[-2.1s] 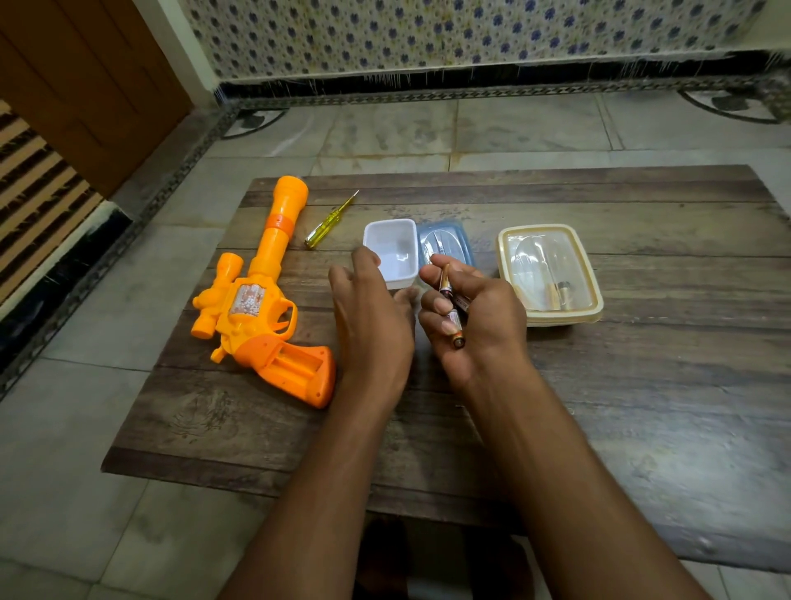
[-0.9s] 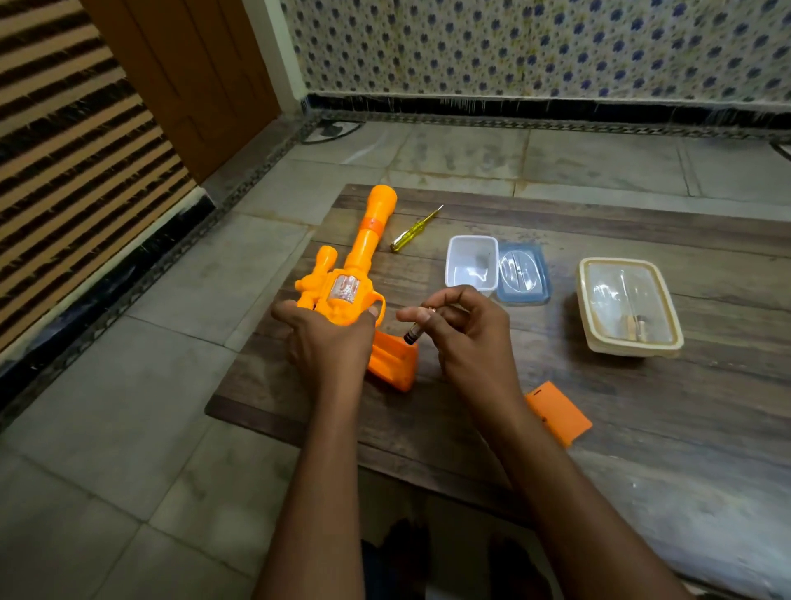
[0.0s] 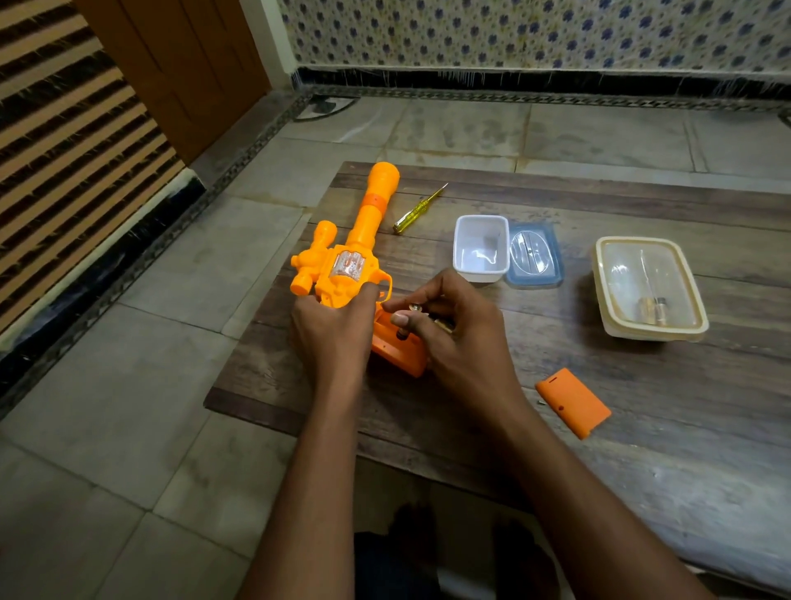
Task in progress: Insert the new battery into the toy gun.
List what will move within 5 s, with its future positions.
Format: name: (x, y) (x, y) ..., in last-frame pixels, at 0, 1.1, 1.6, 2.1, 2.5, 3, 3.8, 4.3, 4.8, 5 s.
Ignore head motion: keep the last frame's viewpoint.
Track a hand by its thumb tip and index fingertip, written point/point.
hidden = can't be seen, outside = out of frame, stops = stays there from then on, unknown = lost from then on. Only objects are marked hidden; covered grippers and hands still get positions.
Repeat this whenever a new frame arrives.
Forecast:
AA battery: (407, 325) (408, 329) (385, 331) (389, 324) (389, 320) (401, 322) (387, 318) (430, 308) (476, 297) (483, 296)
AA battery: (442, 324) hidden hidden hidden hidden hidden hidden hidden (492, 344) (493, 347)
left hand: (372, 281)/(344, 287) (374, 275)/(352, 285) (377, 275)/(349, 273) (379, 269)/(348, 273) (376, 273)/(347, 282) (372, 273)/(351, 287) (365, 272)/(354, 279) (357, 273)/(342, 282) stops
right hand: (399, 314)/(411, 309) (420, 316)/(419, 322) (416, 324)/(407, 319) (409, 341)/(395, 331) (401, 335)/(386, 334) (430, 323)/(410, 308) (390, 331)/(387, 328) (470, 254)/(445, 276) (469, 273)/(456, 268) (478, 270)/(474, 280)

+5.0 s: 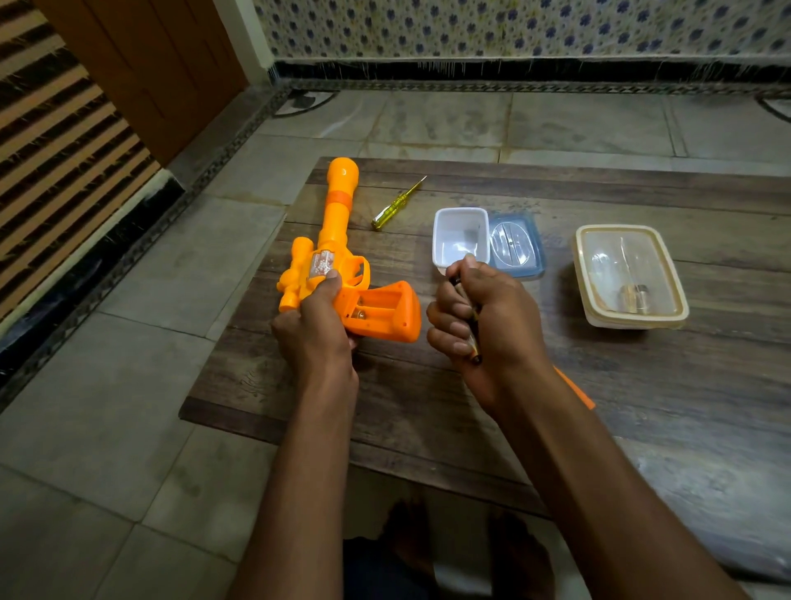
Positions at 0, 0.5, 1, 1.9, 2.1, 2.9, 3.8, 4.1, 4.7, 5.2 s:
AA battery: (461, 292) (447, 259) (440, 271) (389, 312) (386, 314) (396, 313) (393, 318) stops
AA battery: (473, 344) (478, 331) hidden hidden hidden hidden hidden (487, 338) (468, 310) (466, 294)
left hand: (333, 272)/(321, 277) (333, 269)/(323, 276) (335, 269)/(323, 275) (349, 270)/(347, 282) stops
right hand: (456, 265)/(451, 276) (455, 258)/(442, 264) (449, 265)/(424, 265) (410, 319)/(402, 314) (395, 308)/(400, 297) (406, 302)/(409, 303) (400, 299)/(424, 305) (472, 308)/(446, 303) (453, 295)/(461, 275) (474, 263)/(470, 255)

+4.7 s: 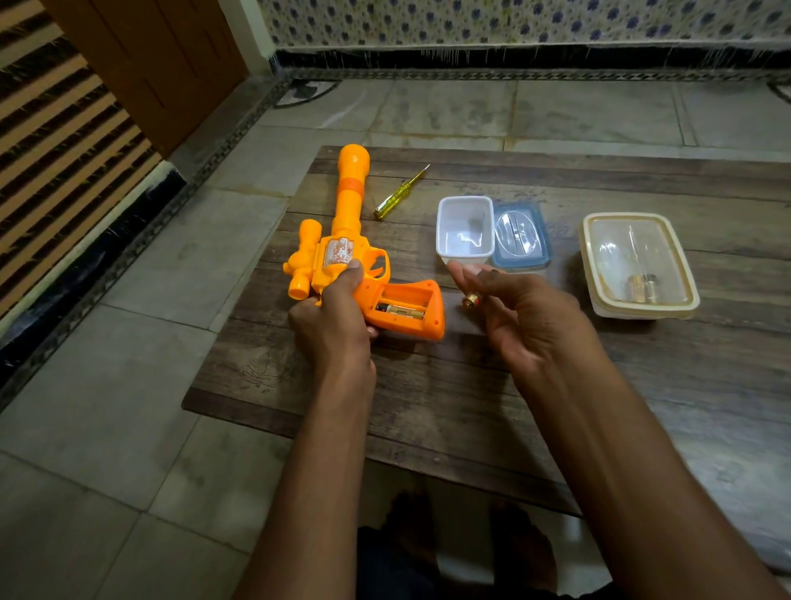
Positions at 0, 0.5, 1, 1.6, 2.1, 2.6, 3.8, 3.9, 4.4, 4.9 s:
AA battery: (400, 310) (401, 311) (403, 311) (408, 320) hidden hidden (409, 316) stops
AA battery: (472, 299) (471, 283) (461, 254) (425, 285) hidden hidden (407, 304) (414, 305) stops
left hand: (355, 261)/(348, 272) (355, 262)/(349, 272) (355, 261)/(350, 271) (364, 265)/(352, 271) (369, 263)/(356, 273) (364, 264)/(343, 273) (360, 263)/(338, 273) (362, 264)/(340, 273) (388, 264)/(354, 275) (386, 266)/(343, 273)
right hand: (457, 284)/(465, 265) (479, 251)/(475, 243) (453, 256)/(450, 217) (436, 287)/(411, 262) (402, 290)/(391, 286) (401, 310)/(393, 302) (431, 295)/(423, 280) (436, 293)/(430, 278) (511, 334)/(526, 321) (557, 389)/(601, 374)

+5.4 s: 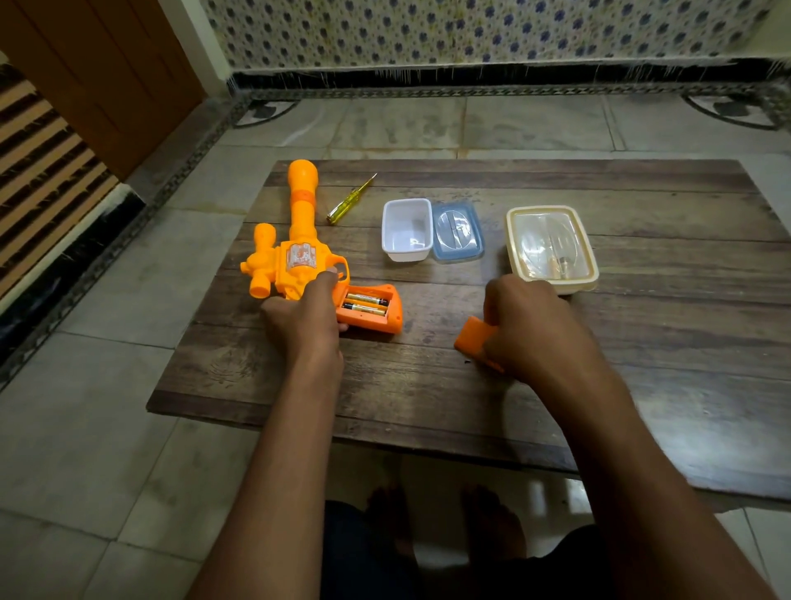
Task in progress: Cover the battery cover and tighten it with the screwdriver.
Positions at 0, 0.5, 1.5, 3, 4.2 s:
AA battery: (367, 299) (368, 298) (356, 292) (351, 292) hidden
orange battery cover: (480, 343) (422, 283) (388, 292) (350, 313) (361, 298)
left hand: (333, 261)/(297, 273) (332, 261)/(296, 271) (332, 262)/(308, 274) (331, 269)/(314, 267) (335, 270)/(304, 266)
right hand: (476, 344)/(485, 317) (436, 297)/(428, 275) (377, 306)/(383, 269) (339, 329)/(349, 309) (356, 311)/(366, 293)

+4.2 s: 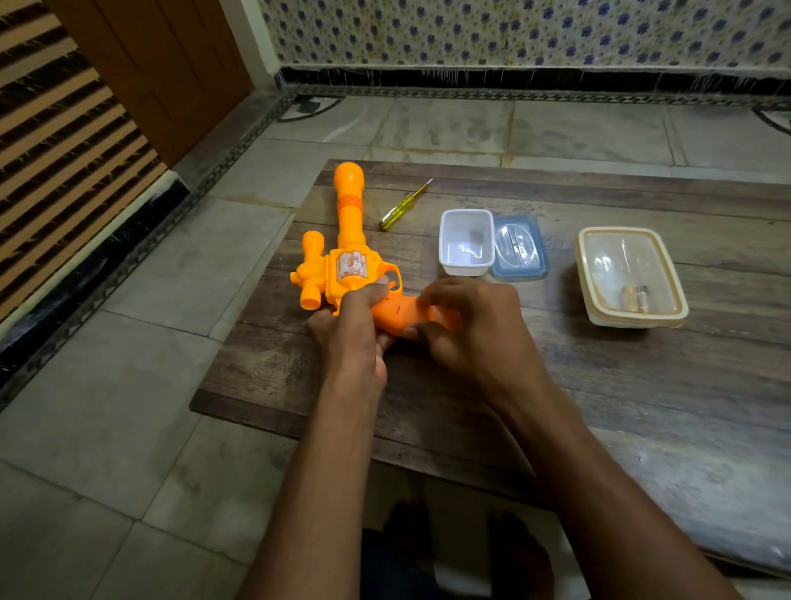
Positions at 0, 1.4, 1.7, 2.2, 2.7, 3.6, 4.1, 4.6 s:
right hand: (412, 328)/(424, 309) (519, 380)/(523, 378) (522, 376)/(519, 372) (503, 368)/(501, 363) (428, 323)/(416, 312) (429, 327)/(413, 311) (433, 317)/(419, 319) (420, 327)/(422, 329)

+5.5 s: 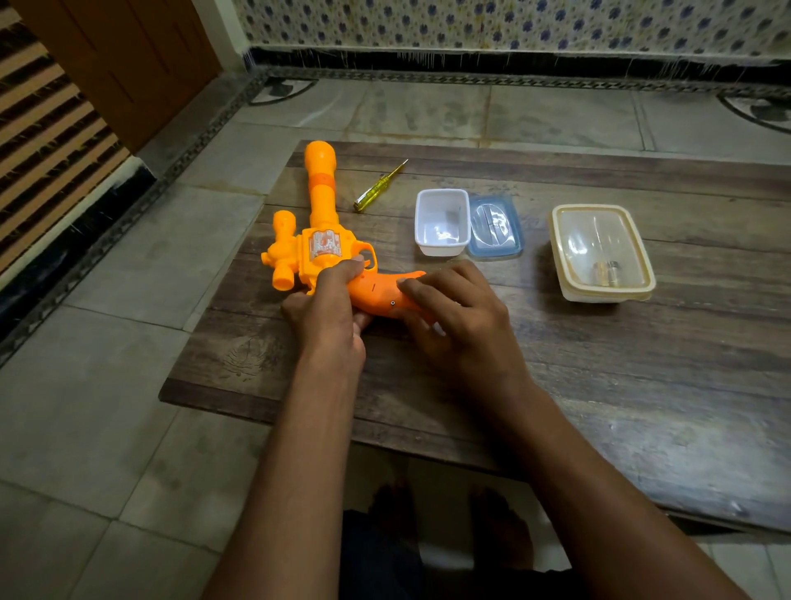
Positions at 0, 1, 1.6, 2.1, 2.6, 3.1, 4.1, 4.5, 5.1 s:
orange toy gun: (325, 245) (321, 244) (305, 235) (309, 235) (324, 228) stops
orange battery cover: (388, 294) (388, 295) (372, 297) (377, 295) (393, 285) (399, 285) stops
yellow screwdriver: (379, 186) (379, 186) (364, 196) (347, 175) (421, 212) (438, 235) (430, 239) (408, 239) (406, 242)
small metal screw: (392, 302) hidden (369, 304) (374, 304) (390, 293) (394, 292) (394, 293) (387, 288) (389, 289)
left hand: (367, 261)/(336, 258) (363, 258)/(331, 261) (333, 254)/(314, 255) (338, 254)/(320, 255) (385, 274)/(345, 250) (389, 273)/(344, 244) (389, 275)/(342, 253) (384, 274)/(344, 249) (385, 270)/(342, 250)
right hand: (409, 303)/(411, 283) (404, 274)/(402, 262) (370, 195)/(350, 183) (369, 177)/(346, 169) (444, 199)/(442, 183) (446, 226)/(455, 191) (431, 227)/(445, 196) (402, 231)/(411, 191) (406, 223)/(407, 188)

